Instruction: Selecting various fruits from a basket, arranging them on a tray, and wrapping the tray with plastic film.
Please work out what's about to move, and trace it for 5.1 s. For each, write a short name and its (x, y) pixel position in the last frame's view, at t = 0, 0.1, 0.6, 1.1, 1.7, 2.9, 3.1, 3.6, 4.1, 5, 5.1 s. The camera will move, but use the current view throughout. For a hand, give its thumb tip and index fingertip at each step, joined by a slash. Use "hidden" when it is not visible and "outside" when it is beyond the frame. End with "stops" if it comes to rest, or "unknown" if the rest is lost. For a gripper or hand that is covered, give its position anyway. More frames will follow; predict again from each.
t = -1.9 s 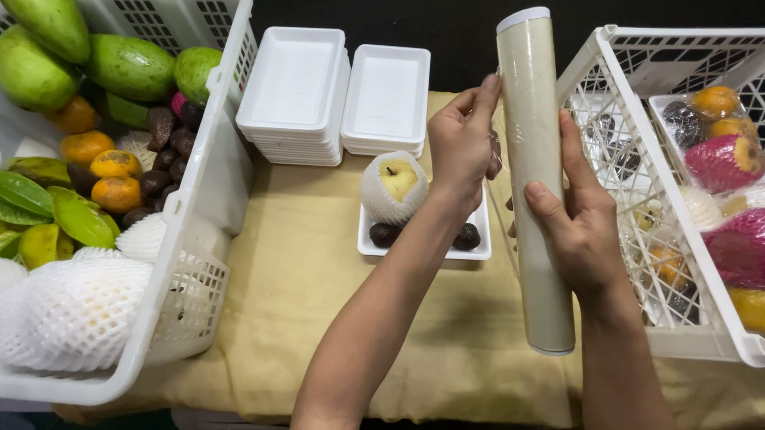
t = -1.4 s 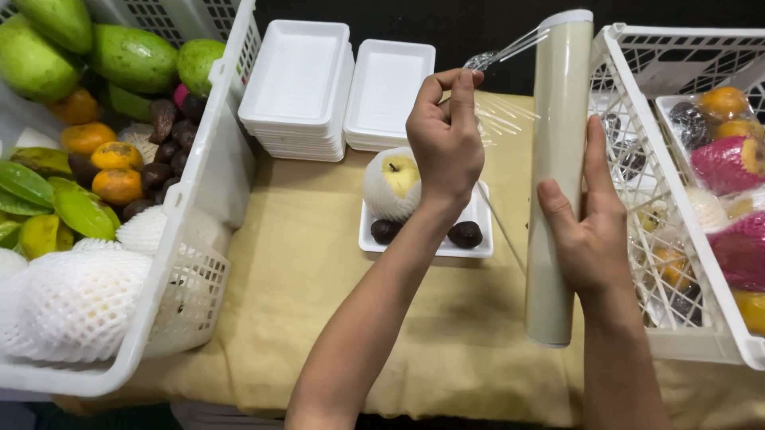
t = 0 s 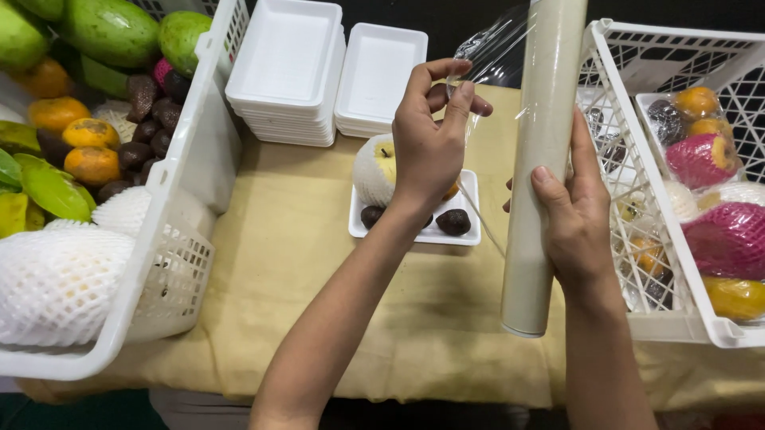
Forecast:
roll of plastic cling film: (543, 155) (545, 158) (531, 148) (535, 135) (528, 139) (520, 144) (519, 148) (512, 141) (507, 140) (515, 118) (528, 113)
left hand: (469, 83)/(467, 71) (469, 83)/(468, 71) (449, 78)/(454, 69) (474, 112)/(454, 86) (459, 110)/(458, 119) (455, 100)/(453, 104) (456, 102)/(453, 104) (450, 100)/(449, 103) (437, 85)/(433, 93) (432, 79)/(441, 86) (457, 82)/(448, 84)
right hand: (538, 171)/(573, 105) (539, 170)/(574, 106) (522, 164)/(522, 156) (521, 154)/(535, 128) (514, 153)/(526, 131) (511, 143)/(512, 132) (511, 145)/(511, 134) (506, 141)/(507, 132) (513, 131)/(505, 112) (501, 112)/(537, 48) (515, 110)/(551, 45)

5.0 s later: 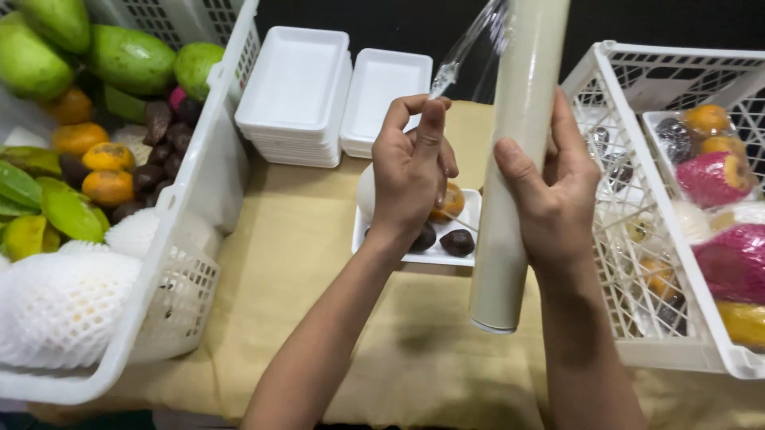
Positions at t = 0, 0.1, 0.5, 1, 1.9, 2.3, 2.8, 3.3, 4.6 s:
roll of plastic cling film: (518, 146) (531, 142) (558, 137) (560, 137) (554, 153) (564, 146) (553, 145) (554, 150) (564, 140)
left hand: (437, 104)/(445, 110) (462, 108)/(452, 109) (491, 114)/(486, 139) (491, 110)/(486, 128) (489, 113)/(487, 126) (494, 111)/(482, 133) (493, 162)/(501, 173) (484, 168)/(479, 178) (481, 215)/(470, 219)
right hand: (505, 140)/(540, 78) (518, 138)/(554, 76) (570, 126)/(587, 63) (574, 122)/(588, 59) (577, 128)/(575, 78) (583, 127)/(568, 83) (582, 128)/(552, 90) (595, 122)/(545, 115) (595, 107)/(558, 94)

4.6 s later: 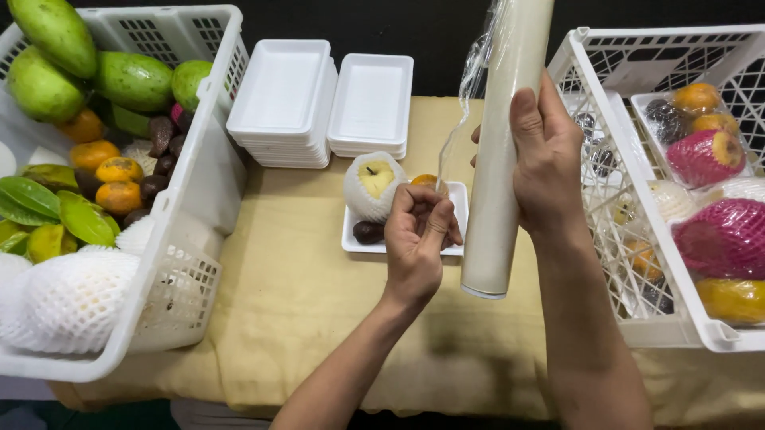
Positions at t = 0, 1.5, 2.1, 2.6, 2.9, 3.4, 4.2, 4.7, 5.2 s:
roll of plastic cling film: (506, 122) (497, 122) (518, 104) (533, 112) (531, 103) (547, 96) (491, 138) (542, 171) (544, 175)
left hand: (447, 202)/(439, 206) (452, 214)/(443, 223) (471, 230)/(463, 230) (468, 238)/(463, 245) (461, 233)/(461, 239) (441, 236)/(437, 246) (437, 90)/(455, 89) (458, 66)/(450, 49) (489, 75)/(491, 81)
right hand: (520, 87)/(499, 79) (516, 80)/(494, 72) (522, 73)/(511, 44) (541, 72)/(540, 33) (546, 65)/(526, 51) (549, 73)/(557, 30) (495, 113)/(494, 65) (535, 147)/(543, 93) (544, 162)/(565, 106)

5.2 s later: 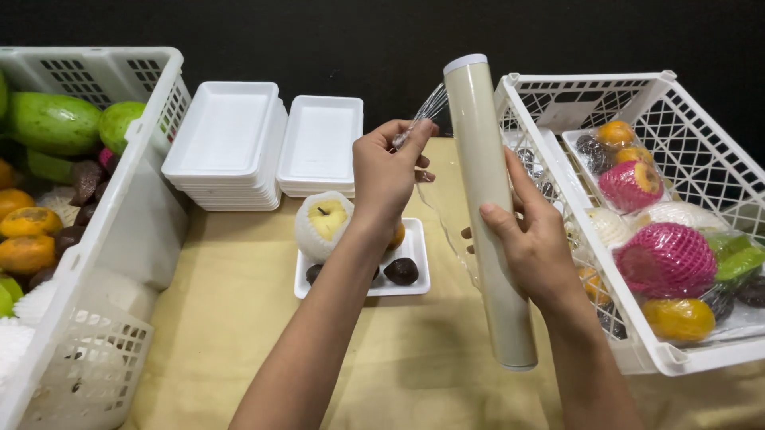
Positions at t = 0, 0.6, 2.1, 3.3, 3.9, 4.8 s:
roll of plastic cling film: (490, 213) (474, 216) (465, 203) (465, 230) (452, 221) (478, 224)
left hand: (428, 119)/(431, 125) (381, 110)/(395, 125) (403, 240)/(402, 257) (365, 143)/(374, 156) (350, 149)/(360, 158) (439, 255)/(445, 244)
right hand: (488, 201)/(502, 147) (450, 214)/(479, 186) (449, 180)/(450, 174) (445, 206)/(461, 191) (424, 214)/(439, 193) (455, 212)/(445, 179)

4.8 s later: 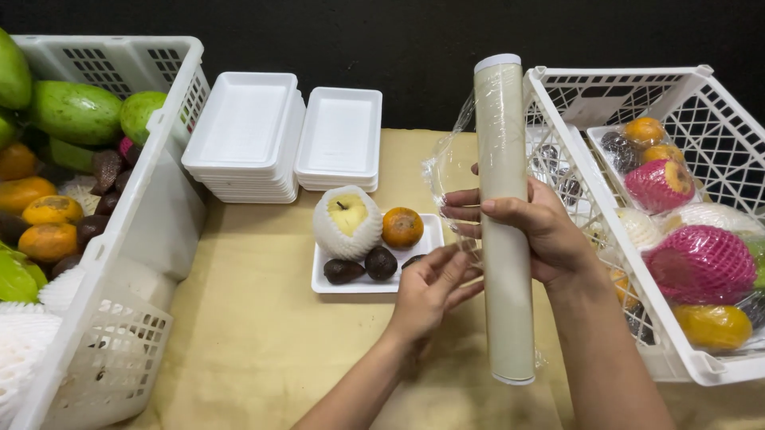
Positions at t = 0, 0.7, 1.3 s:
roll of plastic cling film: (506, 220) (500, 269) (508, 279)
left hand: (464, 251)/(468, 239) (473, 288)/(471, 294) (481, 301)/(481, 308)
right hand: (483, 207)/(472, 173) (486, 227)/(487, 224) (495, 234)/(489, 218)

